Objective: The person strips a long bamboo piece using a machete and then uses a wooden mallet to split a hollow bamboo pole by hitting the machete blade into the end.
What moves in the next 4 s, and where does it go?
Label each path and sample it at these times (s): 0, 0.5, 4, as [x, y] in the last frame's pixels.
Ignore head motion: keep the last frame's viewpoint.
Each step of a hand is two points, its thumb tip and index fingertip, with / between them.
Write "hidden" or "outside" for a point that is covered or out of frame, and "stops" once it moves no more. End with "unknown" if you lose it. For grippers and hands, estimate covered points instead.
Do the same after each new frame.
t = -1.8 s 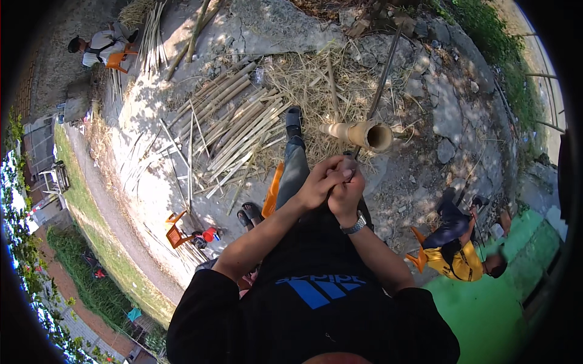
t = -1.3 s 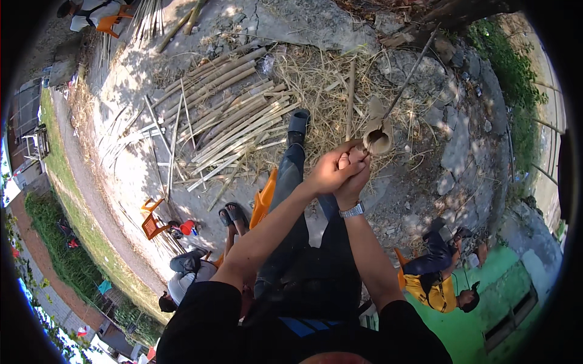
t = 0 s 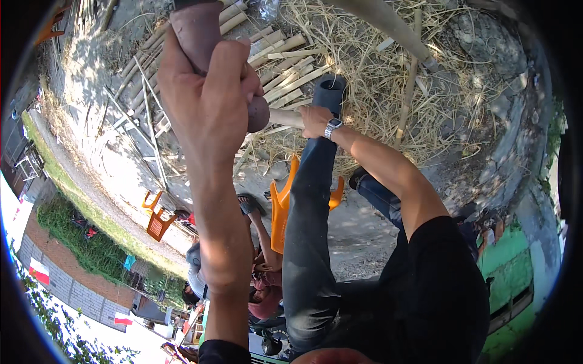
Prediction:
machete with brown handle: [202, 36] hidden [555, 204]
wooden club mallet: [284, 117] [472, 219] hidden
hollow bamboo pole: [387, 23] [537, 147] [547, 204]
left hand: [241, 41]/[227, 33] [502, 204]/[501, 175] unknown
right hand: [310, 130]/[310, 111] [448, 282]/[454, 267] unknown

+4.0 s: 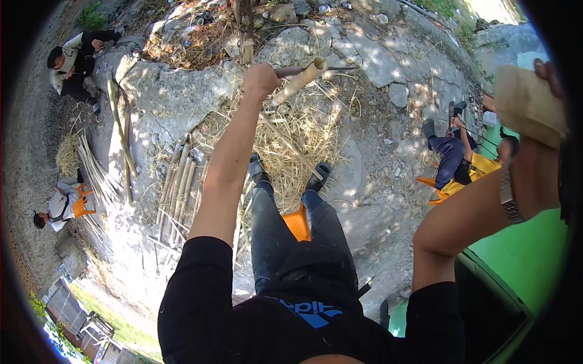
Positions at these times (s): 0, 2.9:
machete with brown handle: [305, 70] [305, 95]
hollow bamboo pole: [299, 83] [293, 101]
left hand: [273, 77]/[266, 75] [271, 102]/[266, 101]

